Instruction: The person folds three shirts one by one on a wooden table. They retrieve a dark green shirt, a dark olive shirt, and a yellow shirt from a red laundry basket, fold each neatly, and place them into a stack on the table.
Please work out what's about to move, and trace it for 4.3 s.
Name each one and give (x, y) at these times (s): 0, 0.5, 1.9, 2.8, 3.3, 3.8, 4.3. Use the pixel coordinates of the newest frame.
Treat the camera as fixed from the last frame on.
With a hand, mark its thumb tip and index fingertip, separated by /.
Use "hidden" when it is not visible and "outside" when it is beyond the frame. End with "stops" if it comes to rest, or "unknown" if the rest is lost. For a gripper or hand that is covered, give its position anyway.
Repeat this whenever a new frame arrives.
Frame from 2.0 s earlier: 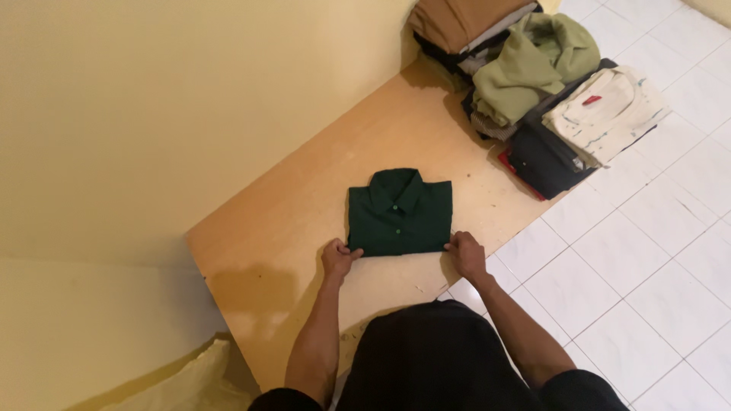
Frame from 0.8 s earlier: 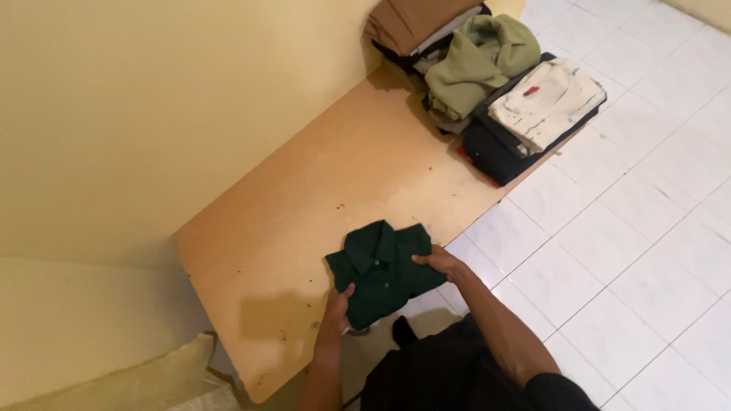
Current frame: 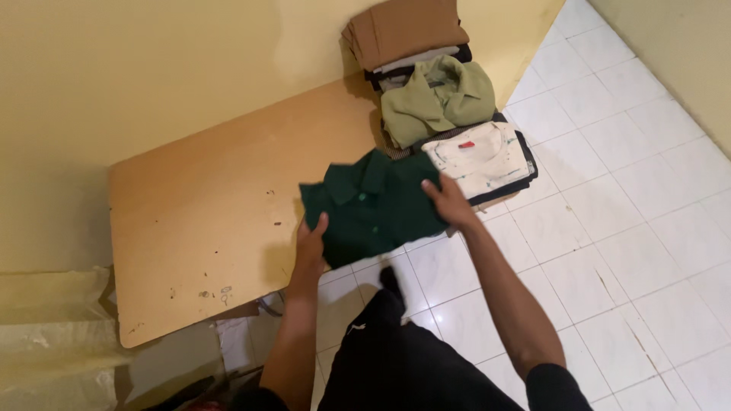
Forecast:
dark green collared shirt: (372, 210) (441, 90) (435, 70) stops
left hand: (325, 216)/(317, 204) (406, 85)/(393, 79) (358, 289)/(338, 296) outside outside outside outside
right hand: (424, 182)/(423, 175) (498, 58)/(499, 51) (391, 229)/(386, 229) outside (226, 397)/(227, 396) outside/(182, 410) outside

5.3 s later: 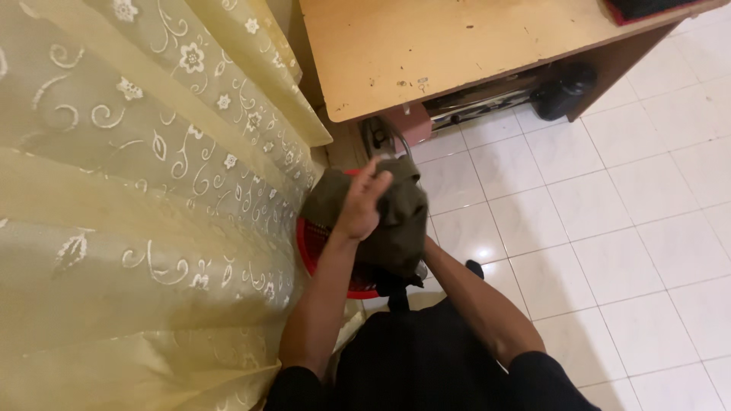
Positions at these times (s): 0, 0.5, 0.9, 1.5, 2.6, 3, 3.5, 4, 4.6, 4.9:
dark olive long-sleeved shirt: (388, 217) (448, 180) (541, 121) (532, 60) outside outside outside outside outside outside
left hand: (387, 174)/(397, 166) (411, 183)/(400, 159) (477, 120)/(482, 106) (471, 25)/(468, 25) outside (418, 8)/(407, 22) outside (378, 3)/(359, 7) outside outside
right hand: (389, 211)/(385, 187) (468, 156)/(452, 140) (556, 90)/(532, 76) (581, 26)/(551, 23) outside outside outside (530, 3)/outside outside outside

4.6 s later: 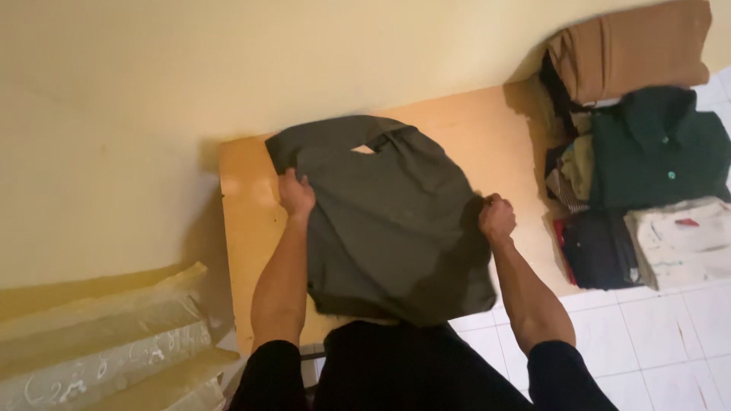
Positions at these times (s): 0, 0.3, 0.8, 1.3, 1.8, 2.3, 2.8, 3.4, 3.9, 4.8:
dark olive long-sleeved shirt: (391, 224) (374, 206) (382, 207) (383, 216) (379, 235) (382, 243) (383, 253) (406, 273) (406, 302) (407, 301)
left hand: (304, 176)/(293, 167) (311, 177)/(274, 161) (312, 255)/(277, 251) (304, 278)/(297, 266) (294, 312)/(276, 305) (409, 370)/(381, 338) (444, 366)/(437, 351) (445, 405)/(440, 391) outside/(442, 386) outside
right hand: (471, 211)/(499, 194) (452, 205)/(486, 191) (474, 193)/(514, 191) (473, 272)/(474, 270) (471, 316)/(476, 312) (471, 321)/(468, 311) (486, 329)/(486, 301) (483, 372)/(487, 348) (482, 374)/(466, 362) (482, 371)/(481, 342)

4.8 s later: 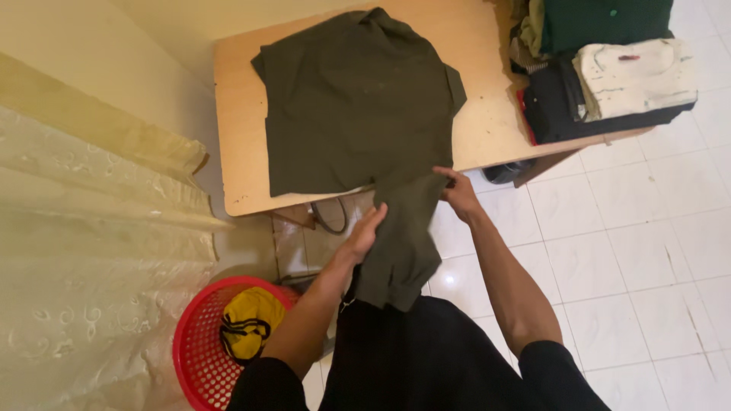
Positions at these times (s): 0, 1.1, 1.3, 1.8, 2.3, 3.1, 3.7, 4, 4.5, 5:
dark olive long-sleeved shirt: (359, 112) (356, 91) (358, 90) (367, 96) (355, 87) (355, 88) (354, 98) stops
left hand: (380, 205)/(394, 209) (359, 30)/(344, 34) (382, 45)/(381, 6) (409, 17)/outside (384, 19)/(385, 5) (319, 129)/(305, 129) (308, 155)/(287, 142) (301, 171)/(278, 153) (305, 164)/(291, 138) (334, 172)/(322, 150)
right hand: (433, 192)/(433, 171) (430, 136)/(441, 137) (424, 143)/(436, 145) (431, 154)/(444, 150) (447, 139)/(460, 131) (438, 140)/(439, 131) (447, 152)/(441, 146) (446, 159)/(440, 155) (438, 155)/(438, 147) (402, 164)/(407, 141)

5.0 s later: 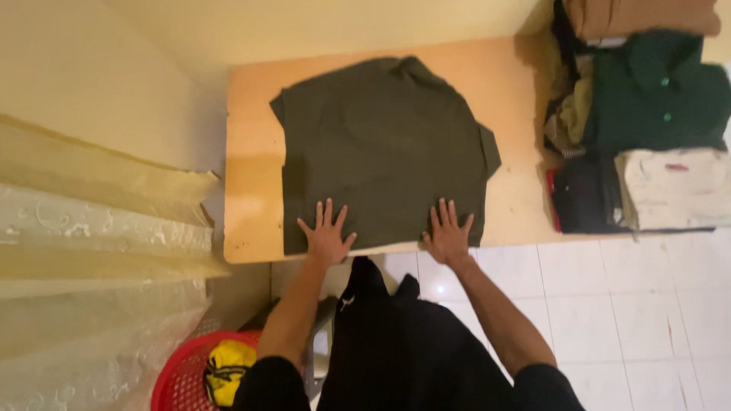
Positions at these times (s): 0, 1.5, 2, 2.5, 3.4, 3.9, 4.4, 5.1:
dark olive long-sleeved shirt: (384, 156) (383, 145) (386, 136) (392, 149) (393, 127) (388, 145) (389, 152) (389, 166)
left hand: (354, 234)/(343, 206) (282, 27)/(279, 29) (375, 17)/(363, 14) (416, 121)/(417, 122) (440, 67)/(437, 57) (402, 83)/(404, 91) (403, 96)/(399, 100) (395, 84)/(389, 101)
right hand: (425, 231)/(435, 206) (402, 108)/(407, 107) (428, 44)/(399, 56) (455, 54)/(449, 54) (432, 166)/(429, 158) (449, 174)/(457, 168) (448, 167)/(454, 182) (456, 74)/(454, 81)

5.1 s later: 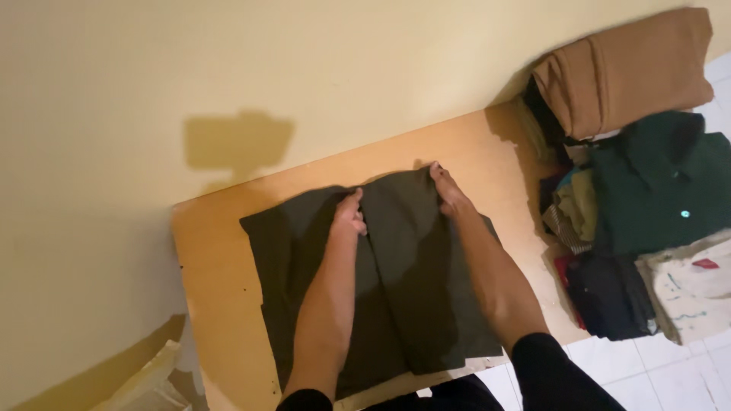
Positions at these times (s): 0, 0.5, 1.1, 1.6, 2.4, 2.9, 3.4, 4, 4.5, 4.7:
dark olive long-sleeved shirt: (372, 280) (369, 276) (375, 279) (380, 288) (381, 289) (384, 288) (387, 288) (394, 281) (383, 285) (384, 275)
left hand: (361, 186)/(357, 197) (364, 187)/(352, 185) (341, 186)/(335, 178) outside/(463, 360) (423, 355)/(443, 342) (408, 302)/(416, 286) (380, 254)/(362, 235) (289, 229)/(274, 224) (320, 236)/(310, 214) (314, 234)/(304, 211)
right hand: (426, 168)/(424, 170) (423, 171)/(436, 159) (438, 229)/(450, 199) (479, 262)/(466, 249) (473, 272)/(469, 264) (473, 312)/(453, 271) (419, 255)/(420, 232) (436, 179)/(443, 175) (396, 228)/(405, 202) (404, 219)/(416, 184)

